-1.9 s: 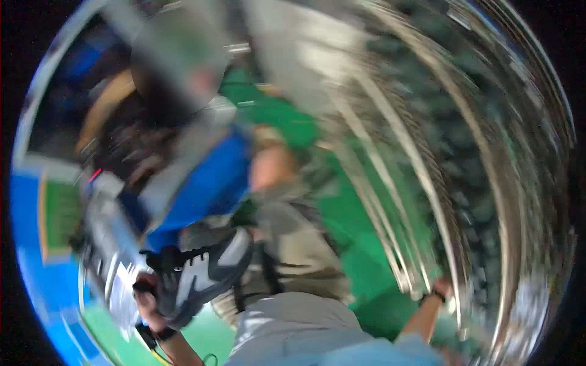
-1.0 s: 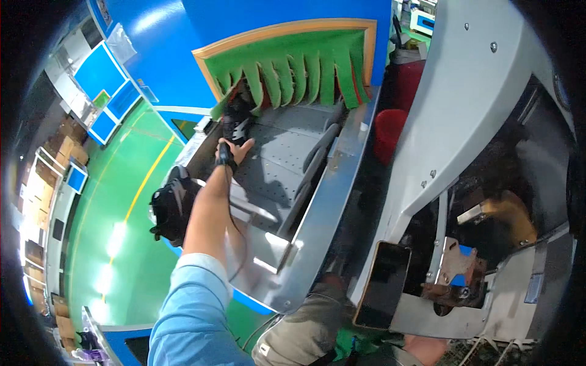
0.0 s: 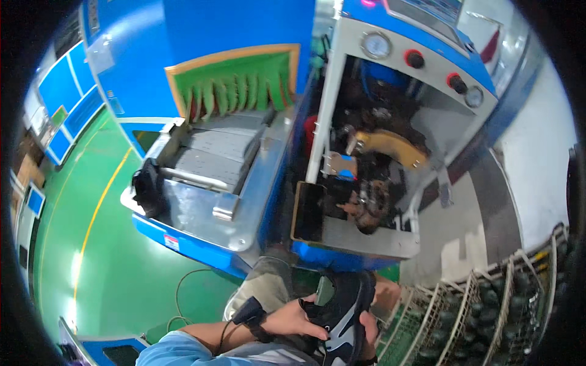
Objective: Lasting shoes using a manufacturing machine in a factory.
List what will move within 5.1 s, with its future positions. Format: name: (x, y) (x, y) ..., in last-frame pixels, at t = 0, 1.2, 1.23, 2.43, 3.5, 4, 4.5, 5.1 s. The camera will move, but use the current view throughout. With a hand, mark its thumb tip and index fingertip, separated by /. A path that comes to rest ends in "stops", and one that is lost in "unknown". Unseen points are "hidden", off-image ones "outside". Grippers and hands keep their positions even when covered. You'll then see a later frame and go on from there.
black sneaker with white logo: (148, 188) (148, 188) (148, 188) (148, 188) (148, 188) (148, 188) (132, 188) hidden
black sneaker with white logo: (346, 316) (412, 185) (413, 186) (344, 323) (299, 315) (164, 170) (163, 195) hidden
green shoe last: (325, 291) hidden hidden (403, 195) hidden hidden hidden hidden
left hand: (326, 336)/(333, 301) (364, 223)/(370, 234) (367, 224)/(372, 236) (326, 314)/(326, 305) (231, 323)/(231, 310) (168, 190)/(156, 189) (165, 212)/(156, 205) unknown
right hand: (360, 315)/(351, 289) (398, 156)/(408, 136) (401, 156)/(412, 137) (407, 199)/(398, 180) (442, 312)/(441, 317) (418, 292)/(410, 300) (377, 281)/(374, 282) (382, 272)/(381, 268)

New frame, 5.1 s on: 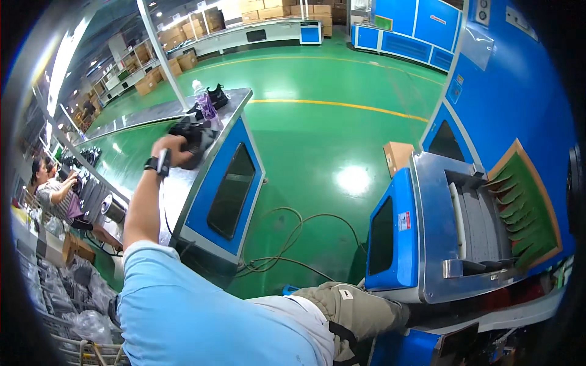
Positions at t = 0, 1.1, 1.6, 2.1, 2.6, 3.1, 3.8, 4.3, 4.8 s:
left hand: (186, 152)/(179, 148) (435, 254)/(442, 245) (439, 234)/(443, 227) (438, 224)/(440, 221) (436, 244)/(438, 243) stops

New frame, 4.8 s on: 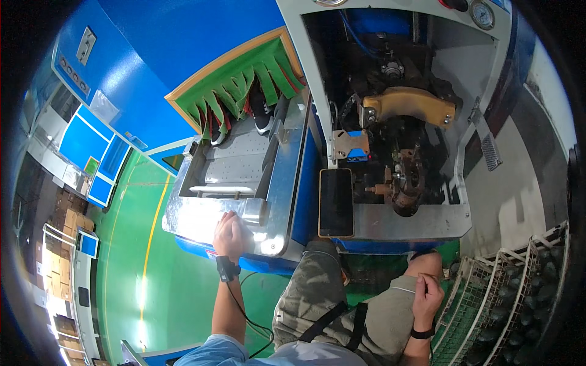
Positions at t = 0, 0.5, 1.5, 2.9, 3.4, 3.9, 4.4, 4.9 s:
black sneaker with white logo: (262, 114) (262, 114) (258, 111) (435, 282) (456, 162) (454, 159) (448, 169) (391, 320)
green shoe last: hidden hidden hidden (419, 241) (416, 211) (410, 176) (400, 138) (430, 174)
left hand: (233, 223)/(237, 218) (234, 223)/(235, 217) (268, 122)/(248, 121) (367, 304)/(367, 304) (366, 303)/(363, 304) (363, 293)/(357, 298) (374, 308)/(369, 308) (382, 313)/(388, 308)
right hand: (422, 277)/(421, 275) (423, 277)/(422, 275) (433, 274)/(432, 271) (458, 285)/(458, 235) (433, 145)/(435, 99) (420, 123)/(435, 83) (431, 207)/(454, 138) (431, 270)/(435, 229)

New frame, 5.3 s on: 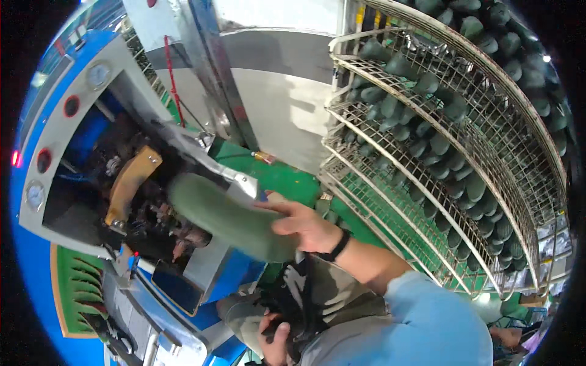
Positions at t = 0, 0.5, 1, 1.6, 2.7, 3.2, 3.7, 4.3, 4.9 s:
black sneaker with white logo: (293, 302) (291, 282) outside outside stops
black sneaker with white logo: (117, 343) (117, 343) (117, 343) (110, 336) (280, 308) (204, 225) (163, 193) (164, 183) (278, 294)
green shoe last: hidden hidden hidden hidden (246, 311) (167, 232) hidden hidden (153, 230)
left hand: (285, 325)/(277, 318) (275, 332)/(268, 324) outside (121, 336)/(121, 347) (283, 334)/(257, 307) (237, 296)/(246, 302) (189, 258)/(200, 260) (235, 266)/(251, 264) (259, 295)/(281, 283)
right hand: (278, 227)/(251, 208) (385, 165)/(374, 162) (347, 191)/(343, 188) (314, 209)/(315, 207) (274, 292)/(255, 278) (193, 219)/(174, 156) (135, 195)/(130, 161) (130, 186)/(112, 147) (270, 316)/(226, 268)

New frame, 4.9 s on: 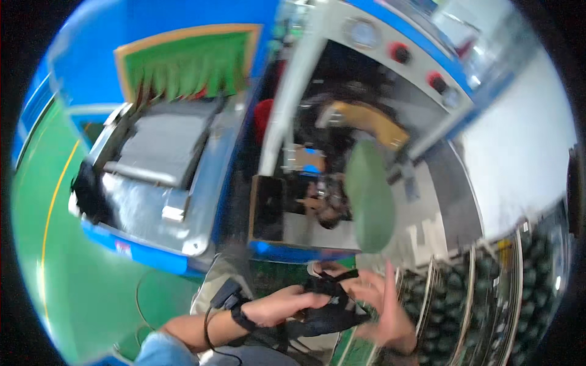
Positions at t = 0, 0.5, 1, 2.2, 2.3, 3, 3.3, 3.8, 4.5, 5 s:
black sneaker with white logo: (328, 307) (313, 317) (325, 304) (78, 347) hidden hidden hidden hidden hidden hidden
black sneaker with white logo: hidden hidden hidden hidden hidden (192, 110) (192, 110) (192, 110) (176, 131) (174, 139)
green shoe last: (369, 195) (377, 252) hidden hidden hidden hidden hidden hidden hidden hidden
left hand: (327, 295)/(330, 302) (284, 318)/(283, 305) (264, 315)/(270, 296) outside/(88, 365) unknown
right hand: (358, 320)/(366, 269) (388, 279)/(380, 254) (399, 337)/(399, 335) (324, 262)/(321, 264) (306, 260)/(304, 255) (336, 288)/(334, 287) (336, 287)/(334, 286) (327, 278)/(329, 277) (324, 286)/(325, 282) (321, 300)/(321, 296)

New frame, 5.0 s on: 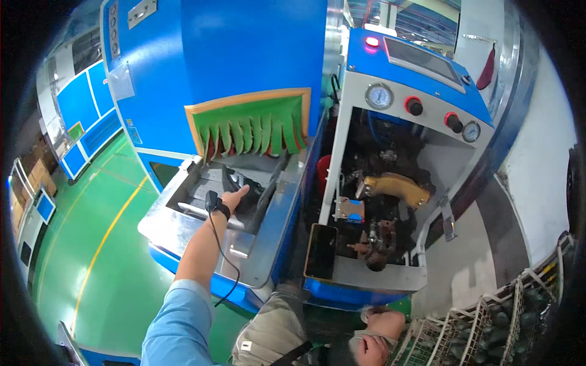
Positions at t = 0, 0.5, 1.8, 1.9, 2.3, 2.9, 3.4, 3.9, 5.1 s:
black sneaker with white logo: (242, 190) (221, 192) (377, 345) (399, 311) (422, 230) (415, 223) (422, 244) (363, 344) (232, 264)
green shoe last: hidden hidden (363, 316) (382, 286) (386, 267) (390, 237) (393, 210) (407, 242) hidden
left hand: (247, 188)/(241, 197) (199, 206)/(203, 199) (342, 365)/(339, 365) outside (367, 271)/(364, 281) (370, 268)/(377, 276) (370, 307)/(372, 317) (351, 337)/(354, 334) (184, 264)/(187, 248)
right hand: (364, 339)/(364, 336) (360, 331)/(365, 322) (380, 342)/(378, 323) (403, 320)/(422, 278) (415, 224)/(427, 183) (407, 207)/(414, 178) (417, 250)/(447, 211) (415, 293)/(417, 268) outside

